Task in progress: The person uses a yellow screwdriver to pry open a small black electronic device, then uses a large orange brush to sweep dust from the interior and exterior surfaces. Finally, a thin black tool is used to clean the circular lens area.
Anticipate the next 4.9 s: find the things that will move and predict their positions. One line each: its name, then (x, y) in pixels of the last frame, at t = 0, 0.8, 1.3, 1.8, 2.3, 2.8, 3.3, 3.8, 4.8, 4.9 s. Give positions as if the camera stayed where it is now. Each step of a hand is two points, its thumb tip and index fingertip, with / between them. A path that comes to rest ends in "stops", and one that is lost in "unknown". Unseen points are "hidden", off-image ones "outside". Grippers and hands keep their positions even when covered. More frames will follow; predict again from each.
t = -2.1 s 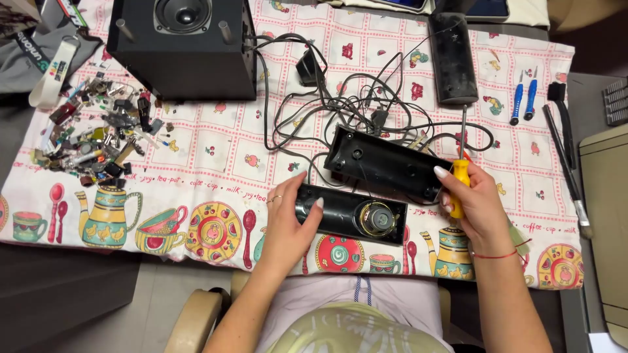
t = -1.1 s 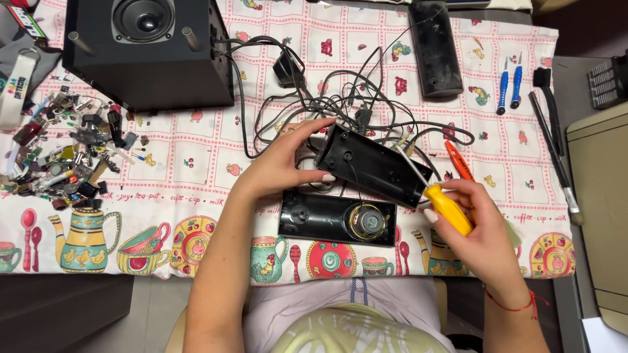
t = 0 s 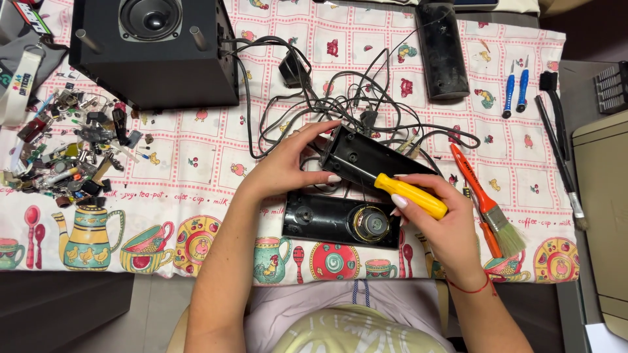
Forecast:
yellow-handled screwdriver: (390, 184) (392, 191) (402, 187) (393, 171) (389, 174) (394, 177) (402, 183) (366, 199) (362, 195) (359, 196)
left hand: (336, 182)/(339, 122) (335, 181)/(339, 123) (334, 182)/(339, 123) (335, 182)/(338, 122) (333, 185)/(338, 124) (333, 186)/(338, 125) (320, 172)/(316, 107) (300, 137)/(298, 100) (267, 115)/(274, 94) (268, 115)/(275, 94)
right hand: (400, 201)/(402, 176) (405, 207)/(405, 183) (415, 203)/(415, 181) (401, 181)/(407, 164) (406, 174)/(406, 165) (418, 174)/(415, 168) (433, 178)/(426, 172) (367, 209)/(371, 194) (368, 206)/(374, 193) (362, 207)/(368, 195)

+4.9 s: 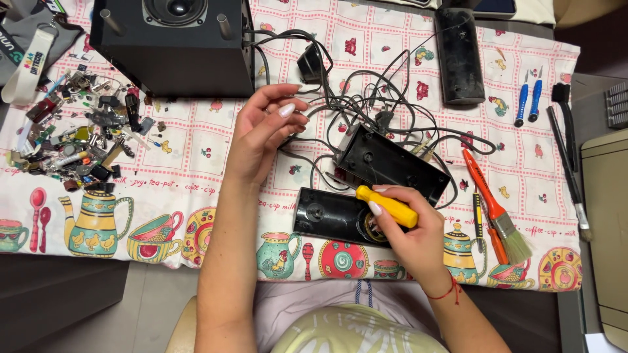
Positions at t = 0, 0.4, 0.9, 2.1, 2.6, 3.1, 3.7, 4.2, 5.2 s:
yellow-handled screwdriver: (371, 196) (366, 195) (356, 196) (314, 224) (313, 218) (301, 219) (264, 239) (293, 244) (527, 185)
left hand: (288, 110)/(294, 89) (288, 108)/(294, 89) (277, 194)/(277, 178) (228, 244)/(215, 227) (185, 250)/(177, 251) (123, 291)/(109, 293) (118, 301)/(111, 297) (136, 287)/(123, 277) (348, 192)/(376, 122)
right hand: (374, 208)/(380, 195) (371, 210)/(373, 193) (363, 206)/(362, 192) (299, 259)/(308, 258) (310, 254)/(304, 241) (304, 257)/(291, 246) (275, 278)/(259, 273) (306, 288)/(291, 282) (554, 213)/(543, 200)

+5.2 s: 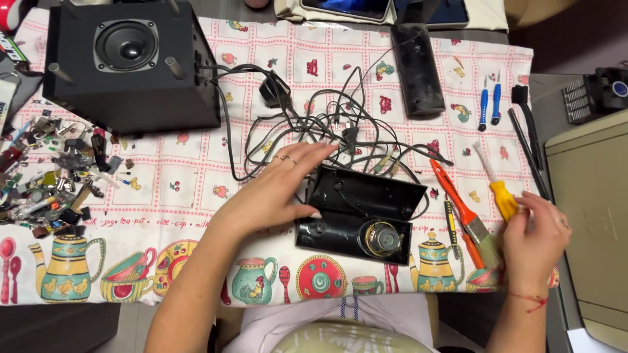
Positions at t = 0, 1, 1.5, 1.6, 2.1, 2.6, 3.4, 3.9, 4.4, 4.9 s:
large orange paintbrush: (463, 213) (539, 253) (459, 236) (436, 236) (372, 219) (388, 222) (364, 230) (386, 237) (388, 229) (393, 222)
left hand: (316, 216)/(333, 147) (324, 209)/(333, 156) (326, 209)/(333, 153) (327, 211)/(334, 153) (324, 211)/(335, 160) (326, 209)/(334, 158) stops
right hand: (527, 215)/(516, 203) (547, 235)/(562, 239) (460, 233)/(465, 236) (440, 239)/(446, 237) (363, 215)/(366, 214) (386, 216)/(387, 218) (357, 228)/(361, 236) (371, 232)/(376, 238) (377, 222)/(378, 225) (386, 208)/(384, 202)

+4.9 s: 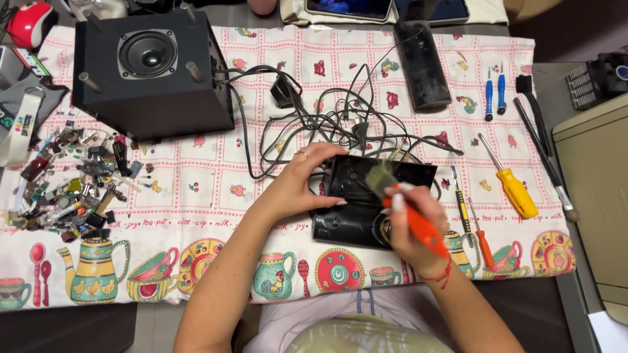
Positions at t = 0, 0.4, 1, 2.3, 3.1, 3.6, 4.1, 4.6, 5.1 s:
large orange paintbrush: (407, 211) (402, 203) (401, 210) (467, 205) (446, 201) (423, 186) (436, 184) (434, 197) (404, 218)
black speaker back shell: (382, 179) (383, 180) (383, 180) (384, 180) (383, 180) (384, 183) (382, 174) (385, 169) (389, 168)
left hand: (344, 203)/(346, 154) (344, 204)/(348, 154) (345, 202)/(348, 155) (345, 201)/(348, 151) (346, 205)/(349, 153) (346, 206)/(350, 158) (344, 198)/(348, 157) (341, 191)/(350, 162) (342, 188)/(353, 165)
right hand: (399, 198)/(397, 193) (395, 191)/(399, 182) (401, 197)/(403, 192) (459, 209)/(444, 195) (430, 197)/(424, 190) (411, 185)/(397, 184) (415, 187)/(407, 180) (414, 201)/(402, 197) (384, 220)/(377, 211)

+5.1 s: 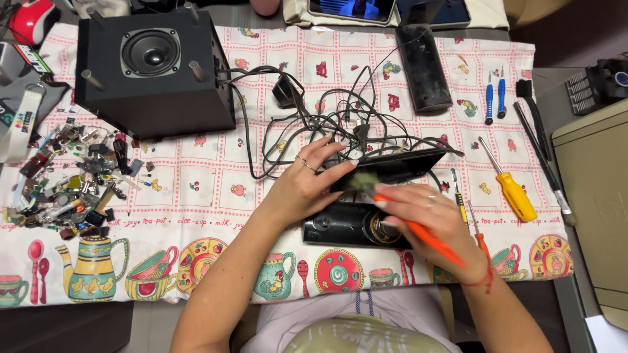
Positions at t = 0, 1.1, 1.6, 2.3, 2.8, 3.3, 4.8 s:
large orange paintbrush: (404, 219) (471, 206) (476, 205) (429, 203) (409, 200) (472, 197) (378, 165)
black speaker back shell: (389, 169) (379, 171) (378, 170) (378, 170) (378, 169) (380, 169) (373, 177)
left hand: (342, 188)/(353, 166) (342, 193)/(341, 149) (341, 191)/(342, 142) (347, 192)/(345, 136) (347, 191)/(345, 136) (344, 187)/(344, 137) (343, 197)/(343, 142)
right hand: (384, 220)/(377, 211) (455, 208)/(439, 206) (463, 205)/(450, 204) (409, 201)/(406, 193) (390, 201)/(387, 193) (461, 192)/(454, 187) (349, 162)/(351, 166)

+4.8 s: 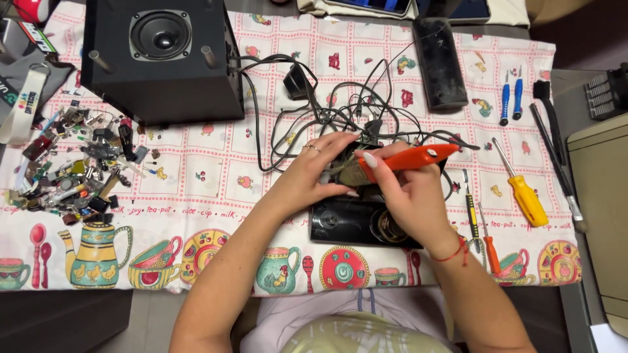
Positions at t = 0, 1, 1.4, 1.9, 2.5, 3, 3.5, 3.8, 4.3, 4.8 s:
large orange paintbrush: (395, 162) (531, 210) (548, 242) (562, 256) (527, 246) (523, 245) (522, 245) (522, 245) (542, 244) (448, 244)
black speaker back shell: (387, 175) (393, 165) (395, 166) (400, 172) stops
left hand: (355, 193)/(359, 136) (358, 185)/(357, 134) (360, 186)/(353, 129) (360, 254)/(355, 200) (361, 248)/(349, 204) (344, 222)/(328, 216) (336, 218)/(334, 203) (328, 228)/(327, 207) (336, 228)/(306, 226) (344, 238)/(323, 195)
right hand: (366, 158)/(367, 162) (525, 191)/(510, 197) (549, 222)/(529, 229) (576, 240)/(561, 247) (526, 229)/(509, 238) (530, 230)/(510, 235) (529, 231)/(509, 235) (530, 231)/(509, 235) (549, 235)/(526, 236) (429, 234)/(425, 231)

